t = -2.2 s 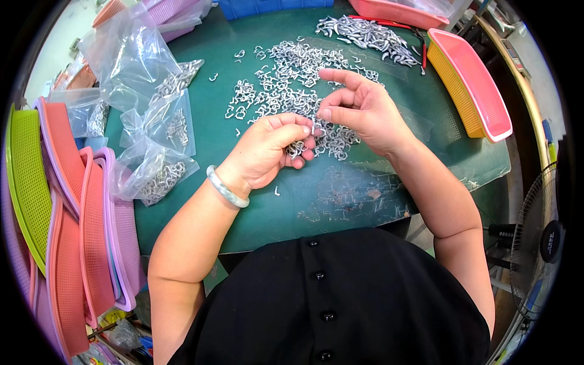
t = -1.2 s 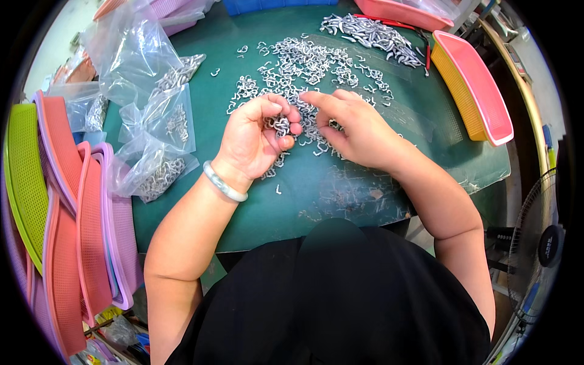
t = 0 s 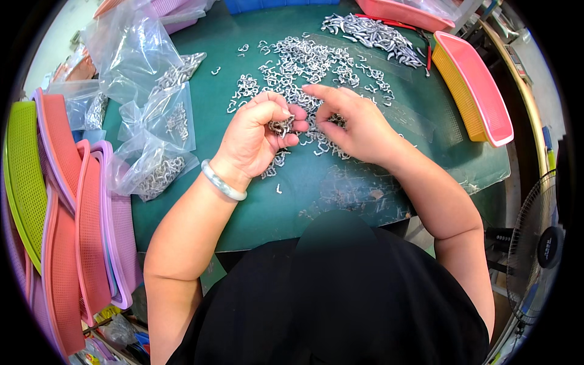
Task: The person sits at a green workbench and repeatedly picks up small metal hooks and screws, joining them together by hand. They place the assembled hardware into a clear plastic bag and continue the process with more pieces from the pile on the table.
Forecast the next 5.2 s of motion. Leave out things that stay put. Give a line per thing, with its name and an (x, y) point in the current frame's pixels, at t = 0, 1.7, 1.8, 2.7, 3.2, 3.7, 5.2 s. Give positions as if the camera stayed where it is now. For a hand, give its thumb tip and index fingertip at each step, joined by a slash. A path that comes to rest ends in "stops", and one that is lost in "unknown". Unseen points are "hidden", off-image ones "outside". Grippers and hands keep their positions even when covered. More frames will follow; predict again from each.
handful of small metal hooks: (281, 126) (288, 143) (288, 143) hidden hidden hidden (291, 135)
left hand: (284, 109)/(290, 104) (304, 126)/(308, 122) (303, 124)/(308, 120) (296, 124)/(300, 119) (306, 120)/(307, 121) (298, 117)/(306, 115) (300, 114)/(307, 116)
right hand: (327, 126)/(310, 91) (324, 119)/(313, 73) (324, 119)/(313, 74) (317, 113)/(305, 76) (319, 107)/(313, 70) (320, 107)/(313, 72) (325, 101)/(318, 70)

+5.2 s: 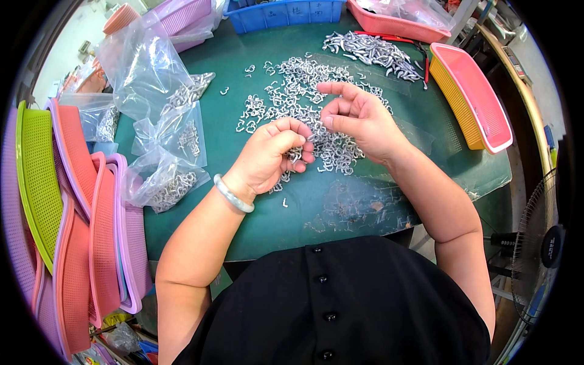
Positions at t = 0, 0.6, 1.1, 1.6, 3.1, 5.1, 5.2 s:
right hand: (326, 120)/(319, 91) (324, 123)/(317, 94) (322, 129)/(314, 95) (324, 127)/(314, 97) (338, 137)/(317, 113) (337, 131)/(314, 109) (334, 132)/(312, 106)

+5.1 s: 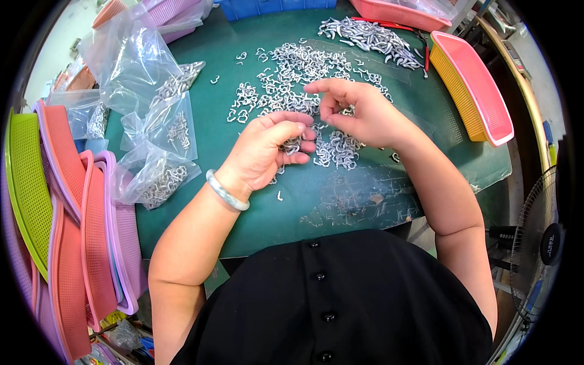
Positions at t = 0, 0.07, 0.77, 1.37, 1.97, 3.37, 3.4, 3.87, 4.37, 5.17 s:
left hand: (298, 125)/(308, 120) (302, 124)/(313, 122) (302, 129)/(311, 124) (306, 132)/(311, 128) (306, 127)/(307, 127) (301, 122)/(303, 121) (301, 122)/(303, 121) (292, 117)/(294, 115) (304, 122)/(307, 119) (307, 131)/(311, 128)
right hand: (334, 120)/(310, 96) (331, 121)/(308, 93) (340, 122)/(317, 89) (330, 121)/(315, 88) (323, 118)/(313, 82) (323, 112)/(315, 87) (323, 113)/(314, 87) (325, 112)/(315, 83) (321, 116)/(312, 88) (320, 117)/(310, 88)

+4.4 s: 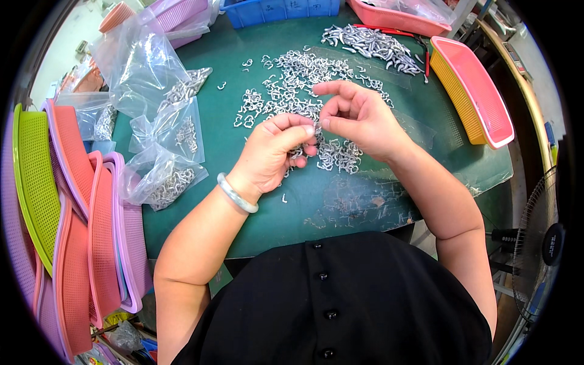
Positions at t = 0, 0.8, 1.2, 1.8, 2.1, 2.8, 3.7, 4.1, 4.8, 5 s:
small metal hook: (318, 126) (316, 129) (316, 128) (319, 134) (321, 139) (319, 132) (314, 125) stops
left hand: (308, 128)/(310, 125) (310, 136)/(314, 133) (311, 135)/(313, 132) (314, 134)/(316, 134) (315, 140)/(318, 141) unknown

